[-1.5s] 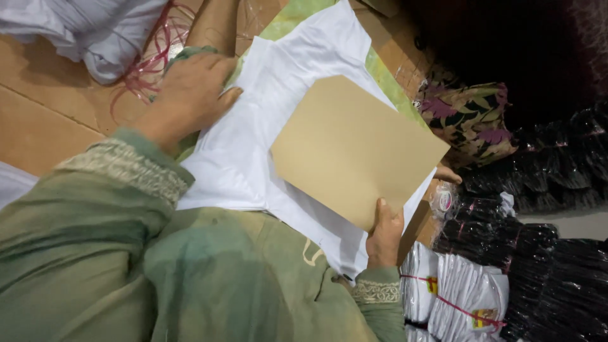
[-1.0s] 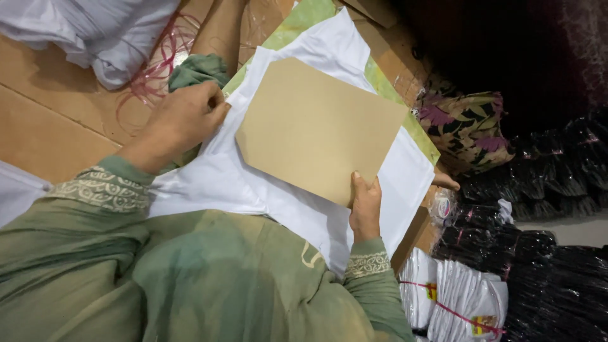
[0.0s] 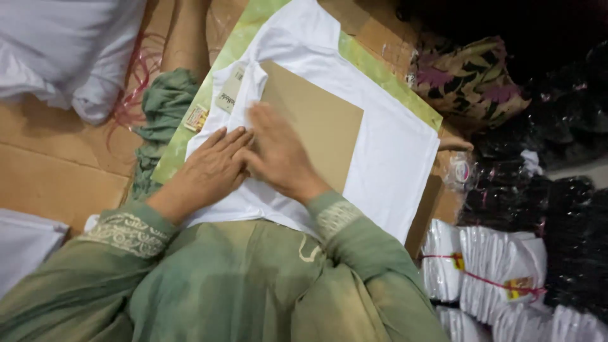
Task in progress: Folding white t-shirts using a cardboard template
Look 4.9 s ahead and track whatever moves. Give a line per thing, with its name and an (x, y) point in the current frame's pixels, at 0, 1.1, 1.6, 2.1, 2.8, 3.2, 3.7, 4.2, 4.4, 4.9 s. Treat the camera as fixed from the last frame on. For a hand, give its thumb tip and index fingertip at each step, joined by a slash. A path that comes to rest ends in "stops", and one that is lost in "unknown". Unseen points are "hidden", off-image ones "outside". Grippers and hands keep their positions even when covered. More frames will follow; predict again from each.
white long-sleeved t-shirt: (318, 133) (327, 135) (330, 142) (334, 149) (338, 146) (330, 141) (324, 137) (325, 138) (320, 138) (318, 134)
left hand: (248, 174)/(250, 150) (253, 65)/(247, 51) (283, 16)/(281, 16) (302, 22)/(306, 22) (284, 64)/(282, 66) (253, 118)/(254, 118) stops
right hand: (243, 152)/(249, 114) (250, 143)/(258, 97) (255, 144)/(262, 99) (255, 144)/(264, 100) (257, 144)/(266, 101) (289, 146)/(291, 124) (417, 151)/(422, 148) (431, 169)/(441, 155) (426, 169)/(435, 158) (413, 159)/(427, 145)

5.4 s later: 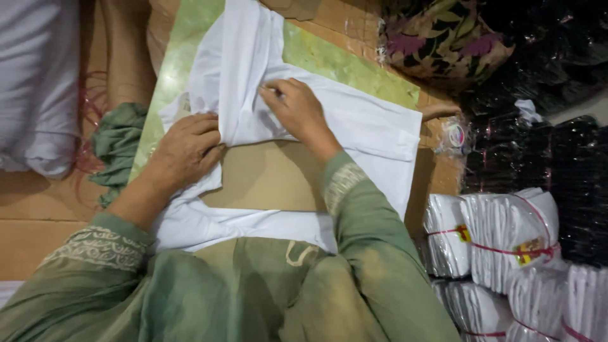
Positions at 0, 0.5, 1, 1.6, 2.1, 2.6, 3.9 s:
white long-sleeved t-shirt: (280, 138) (281, 140) (292, 160) (281, 162) (282, 157) stops
left hand: (226, 146)/(223, 142) (223, 145)/(224, 141) (221, 145)/(226, 139) (222, 124)/(215, 121) (260, 138)/(251, 98) stops
right hand: (261, 93)/(266, 87) (283, 62)/(268, 57) (431, 159)/(452, 149) (421, 165)/(420, 159) (315, 164)/(334, 135) (398, 170)/(402, 168) (405, 159)/(416, 146)

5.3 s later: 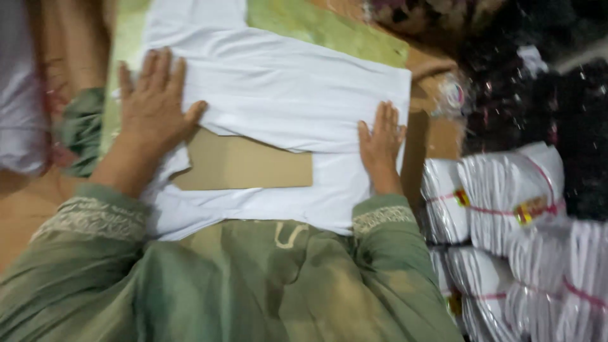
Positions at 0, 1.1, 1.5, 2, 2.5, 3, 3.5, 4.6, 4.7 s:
white long-sleeved t-shirt: (266, 133) (270, 141) (267, 147) (271, 149) (269, 145) (274, 147) (273, 145) (269, 151) (266, 148)
left hand: (201, 102)/(178, 57) (130, 205)/(147, 206) (137, 267)/(145, 268) (156, 279)/(165, 284) (145, 219)/(136, 212) (151, 217)/(142, 209) (177, 238)/(171, 254) (159, 207)/(139, 205) (121, 188)/(161, 165)
right hand: (362, 123)/(382, 104) (182, 192)/(162, 164) (184, 192)/(163, 163) (182, 192)/(160, 163) (183, 192)/(161, 163) (184, 192)/(162, 164) (188, 190)/(166, 164) (343, 205)/(335, 193) (381, 212)/(371, 196)

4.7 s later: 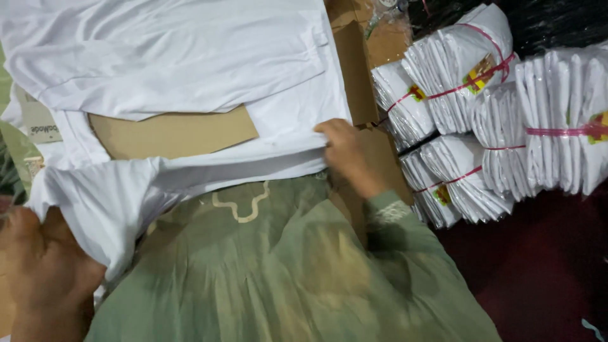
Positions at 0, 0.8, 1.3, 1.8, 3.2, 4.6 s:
white long-sleeved t-shirt: (181, 122) (190, 110) (184, 107) (187, 96) (186, 108) (184, 106)
left hand: (21, 210)/(65, 175) (48, 137)/(78, 121) (76, 141)/(69, 156) (66, 145)/(88, 124) (49, 136)/(72, 152) (145, 137)/(110, 99)
right hand: (330, 142)/(314, 130) (327, 67)/(329, 57) (282, 93)/(290, 60) (145, 205)/(132, 193) (319, 91)/(325, 93) (259, 64)/(272, 30)

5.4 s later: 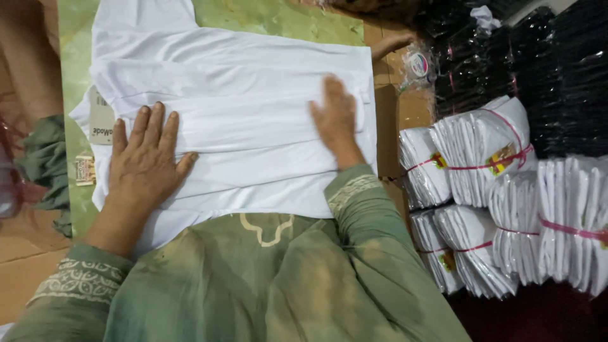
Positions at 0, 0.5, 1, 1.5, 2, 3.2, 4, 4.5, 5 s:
white long-sleeved t-shirt: (228, 128) (228, 128) (227, 126) (227, 124) (227, 124) (198, 132) stops
left hand: (195, 153)/(173, 112) (194, 153)/(172, 112) (191, 151)/(171, 110) (192, 152)/(172, 111) (193, 153)/(172, 112) (161, 139)/(153, 114) (257, 167)/(248, 124) (179, 99)/(151, 62) (171, 104)/(162, 71)
right hand: (309, 104)/(325, 78) (349, 96)/(350, 59) (353, 102)/(369, 93) (354, 110)/(361, 99) (358, 103)/(361, 95) (196, 162)/(189, 120) (229, 148)/(228, 111) (225, 154)/(227, 116) (226, 154)/(226, 115)

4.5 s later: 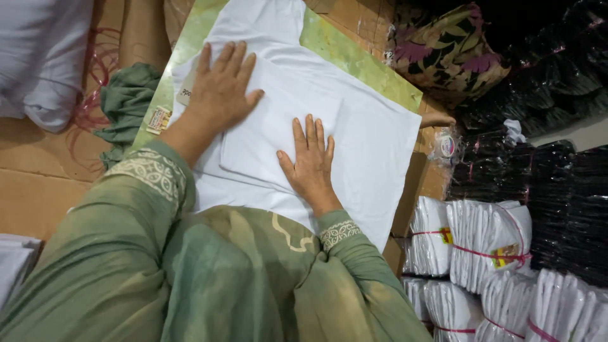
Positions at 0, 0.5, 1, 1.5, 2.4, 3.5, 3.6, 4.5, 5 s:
white long-sleeved t-shirt: (266, 128) (266, 128) (266, 128) (266, 128) (266, 128) (266, 128) (266, 128) (299, 149) (293, 154)
left hand: (265, 92)/(255, 54) (253, 93)/(260, 65) (205, 158)/(209, 128) (221, 123)/(229, 91) (257, 162)/(268, 127) (261, 177)/(274, 144) (265, 212)/(279, 189) (212, 136)/(245, 140) (251, 160)/(253, 152)
right hand: (279, 153)/(296, 122) (279, 153)/(295, 121) (279, 156)/(296, 124) (279, 155)/(295, 124) (329, 129)/(351, 108) (319, 175)/(339, 150) (338, 166)/(358, 146) (362, 176)/(363, 157) (355, 176)/(356, 157)

